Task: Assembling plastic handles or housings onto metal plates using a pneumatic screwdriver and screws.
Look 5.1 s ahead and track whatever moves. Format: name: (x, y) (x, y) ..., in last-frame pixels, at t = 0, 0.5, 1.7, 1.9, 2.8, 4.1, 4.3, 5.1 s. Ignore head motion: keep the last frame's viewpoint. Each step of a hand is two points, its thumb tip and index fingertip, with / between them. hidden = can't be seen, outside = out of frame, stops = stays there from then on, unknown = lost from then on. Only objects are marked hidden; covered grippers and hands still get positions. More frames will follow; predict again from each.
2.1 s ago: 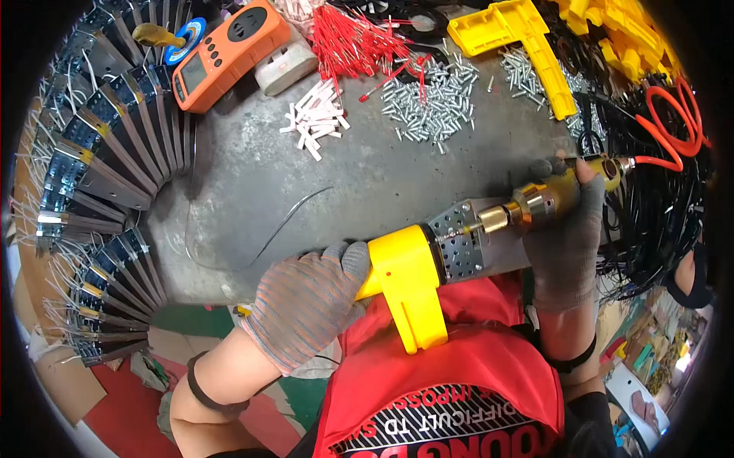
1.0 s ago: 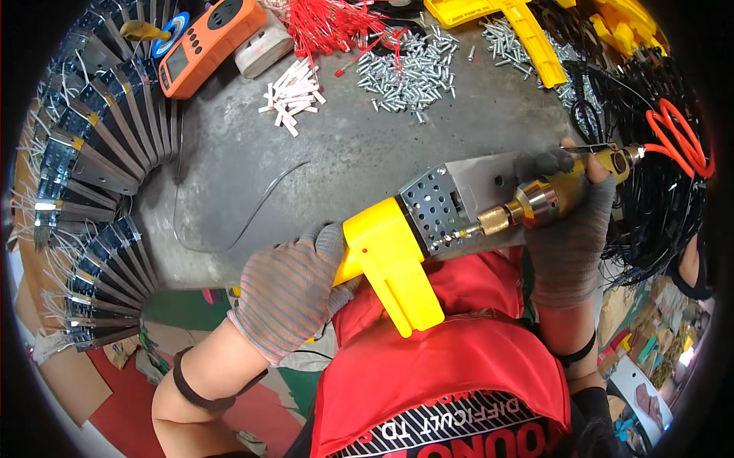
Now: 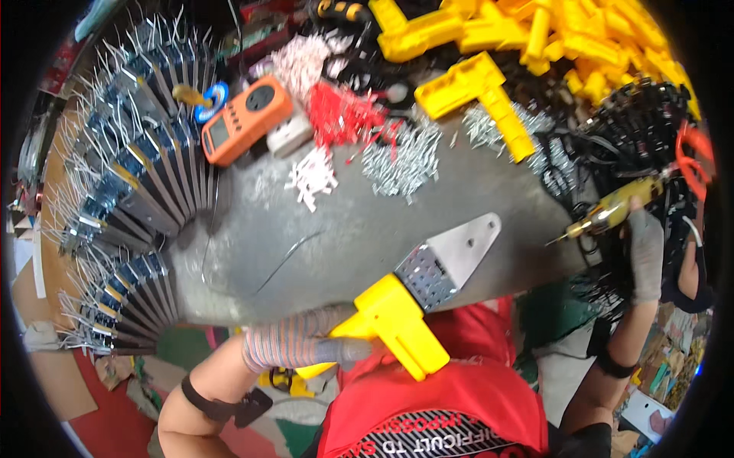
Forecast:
yellow pneumatic screwdriver: (614, 207) (621, 194) stops
assembled yellow-handled heating tool: (401, 298) (70, 384) (207, 281) (207, 281) (223, 273) (258, 385) (254, 389) hidden
metal heating plate with white leads: hidden hidden hidden hidden hidden hidden (390, 104) (356, 288)
right hand: (627, 210)/(621, 205) (323, 319)/(309, 296) (270, 69)/(264, 66) outside (226, 210)/(235, 197) unknown

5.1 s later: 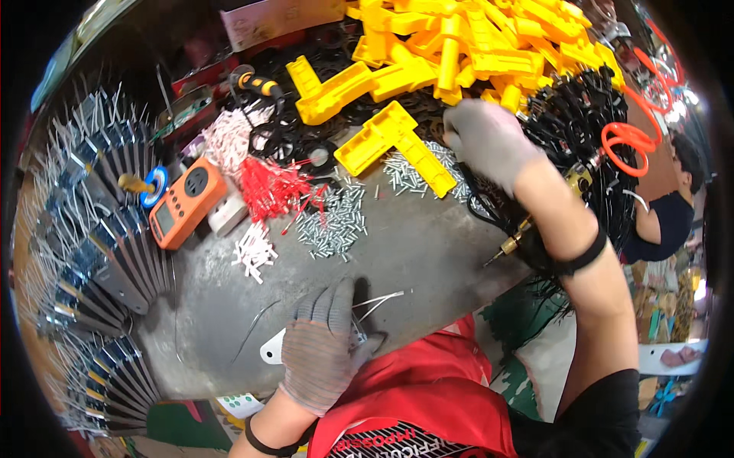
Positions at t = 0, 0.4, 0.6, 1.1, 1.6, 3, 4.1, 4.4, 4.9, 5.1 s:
metal heating plate with white leads: (321, 343) (342, 321) (339, 319) (350, 301) (367, 302) (385, 299) (377, 313) stops
yellow plastic handle half: (396, 135) (396, 135) (396, 135) (396, 142) (398, 114) (277, 357) (328, 356) (331, 358) (339, 348) (340, 351)
black ring gasket: hidden hidden (393, 265) hidden hidden (329, 331) (346, 318) (353, 320) (350, 304) (348, 304)
left hand: (377, 344)/(348, 280) (373, 339)/(333, 261) (376, 330)/(324, 257) (349, 335)/(367, 300) (315, 305)/(309, 278) (338, 360)/(311, 305) (376, 344)/(337, 283) (384, 352)/(336, 276) (361, 330)/(349, 284) (365, 325)/(360, 294)
right hand: (443, 147)/(454, 142) (423, 163)/(434, 159) (416, 274)/(417, 270) (418, 241)/(424, 213) (434, 190)/(423, 183) (440, 207)/(443, 197) (365, 312)/(368, 292) (363, 308)/(368, 292) (361, 302)/(357, 290) (373, 307)/(367, 296)

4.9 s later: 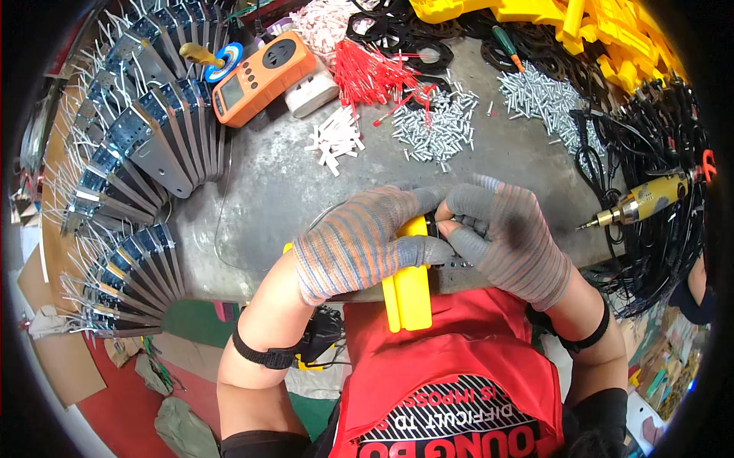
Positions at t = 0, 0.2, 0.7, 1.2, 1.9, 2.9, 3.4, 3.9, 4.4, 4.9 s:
yellow pneumatic screwdriver: (645, 199) (645, 199) (645, 199) (645, 199) (642, 201) (560, 213) (560, 213) (558, 185) (560, 182) (661, 203)
metal heating plate with white leads: (461, 254) (461, 250) (481, 205) (484, 212) (482, 222) (482, 220) (481, 219) (479, 229) (483, 227) (492, 218)
yellow plastic handle half: (406, 275) (408, 279) (411, 280) (408, 281) (401, 278) (410, 281) (413, 282) (411, 288) (416, 287) (417, 291)
black ring gasket: (434, 227) (433, 226) (437, 238) (436, 246) (427, 245) (438, 249) (438, 251) (429, 234) (432, 230) (440, 235)
left hand: (440, 261)/(436, 203) (449, 255)/(447, 219) (452, 242)/(446, 228) (444, 237)/(435, 225) (434, 231)/(429, 228) (446, 232)/(435, 221) (446, 233)/(438, 229) (450, 264)/(432, 229) (455, 260)/(435, 224) (473, 273)/(459, 201)
right hand: (448, 228)/(448, 212) (461, 237)/(459, 222) (469, 255)/(471, 246) (460, 258)/(461, 249) (644, 218)/(642, 209) (598, 190)/(574, 163) (594, 189)/(570, 166) (592, 162)/(567, 143) (597, 165)/(568, 145) (658, 202)/(658, 198)

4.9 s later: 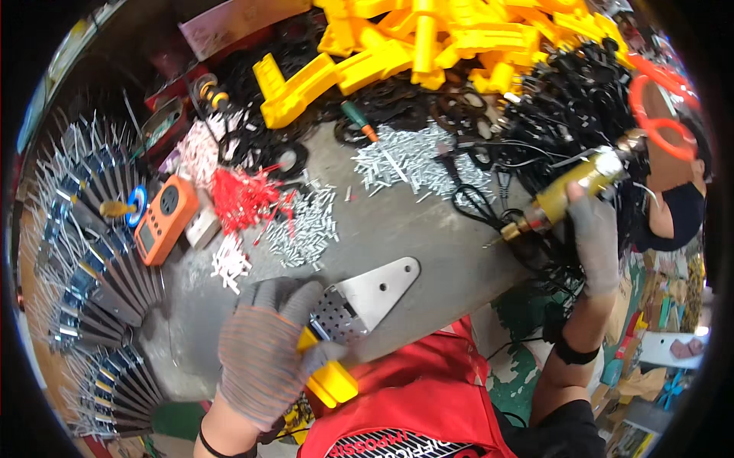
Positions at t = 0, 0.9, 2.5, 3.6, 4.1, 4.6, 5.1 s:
metal heating plate with white leads: (361, 300) hidden (280, 341) stops
yellow plastic handle half: (321, 372) (367, 313) (319, 314) stops
black ring gasket: (314, 330) hidden (275, 333) stops
black power cord: hidden (638, 211) (400, 336) (387, 315) (382, 322) stops
left hand: (356, 351)/(326, 296) (323, 356)/(309, 297) (371, 355)/(357, 354) (301, 304)/(299, 287) (301, 317)/(289, 304) (308, 328)/(297, 318) (322, 327)/(316, 318)
right hand: (562, 194)/(565, 187) (635, 180)/(636, 172) (419, 345)/(405, 326) (357, 293)/(356, 300) (361, 308)/(362, 314) (362, 312)/(366, 318) (357, 312)/(360, 324)

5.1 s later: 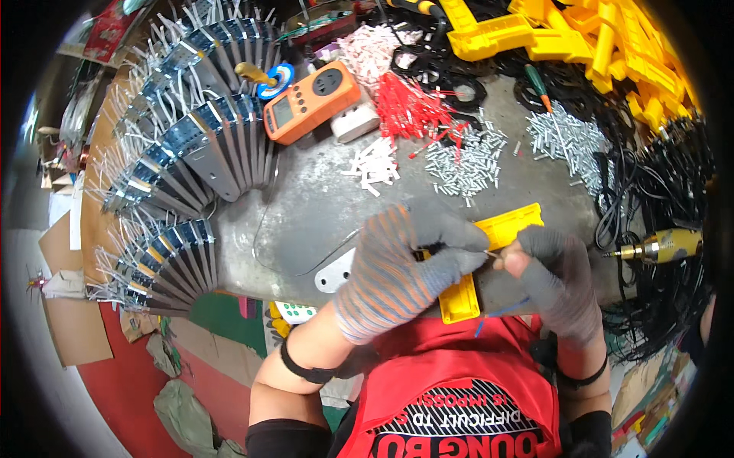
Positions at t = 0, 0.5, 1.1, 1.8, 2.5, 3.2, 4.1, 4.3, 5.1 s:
black power cord: (525, 282) (529, 284) (526, 234) (513, 238) (520, 247) (522, 262) (567, 269) (542, 250) (564, 272)
small white insulating sleeve: hidden hidden hidden (423, 198) (430, 217) (496, 257) hidden hidden hidden
red-wired indicator light: hidden hidden hidden hidden hidden hidden (425, 132) (448, 163) (409, 270)
left hand: (471, 264)/(471, 251) (500, 281)/(500, 275) (357, 176)/(359, 166) (415, 207)/(416, 195) (457, 233)/(444, 216) (478, 285)/(482, 229) (412, 154)/(408, 147) (443, 171)/(433, 168) (423, 269)/(425, 256)
right hand: (511, 262)/(503, 275) (506, 277)/(513, 257) (515, 247)/(516, 257) (494, 241)/(489, 242) (489, 245)/(495, 242) (513, 268)/(517, 257) (543, 266)/(533, 268) (511, 267)/(513, 255) (466, 285)/(456, 265)

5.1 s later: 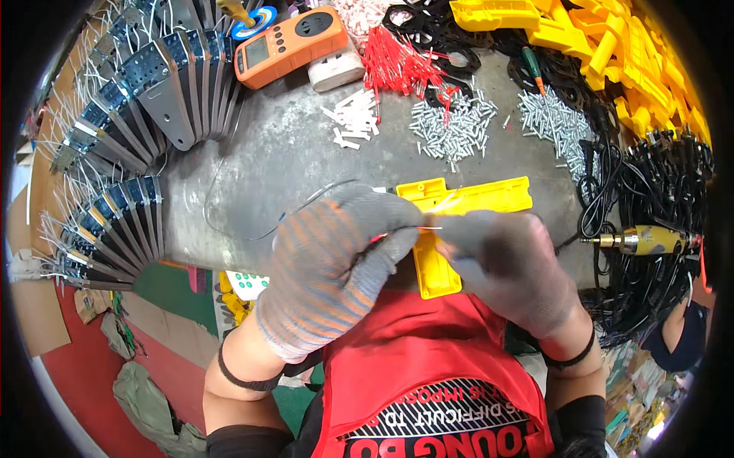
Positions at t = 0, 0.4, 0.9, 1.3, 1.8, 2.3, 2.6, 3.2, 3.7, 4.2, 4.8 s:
black power cord: (556, 248) (501, 274) (495, 258) (498, 232) (479, 234) (480, 223) (486, 234) (471, 248) (467, 241) (460, 256) (475, 281)
red-wired indicator light: (388, 235) (417, 232) (449, 229) (418, 227) (418, 226) (422, 227) (423, 230) (428, 249) (421, 256) (414, 264) hidden
left hand: (403, 234)/(407, 219) (428, 233)/(425, 219) (441, 241)/(439, 227) (437, 239)/(435, 225) (431, 238)/(431, 226) (434, 244)/(434, 227) (434, 244)/(432, 230) (425, 258)/(435, 236) (431, 266)/(435, 250) (432, 261)/(434, 245) (422, 206)/(418, 192)
right hand: (448, 257)/(437, 234) (462, 267)/(464, 257) (469, 246)/(472, 233) (491, 222)/(477, 221) (463, 242)/(458, 234) (468, 226)/(456, 212) (458, 243)/(457, 231) (458, 247)/(468, 245) (457, 250)/(459, 252) (455, 264)/(456, 264) (462, 236)/(467, 225)

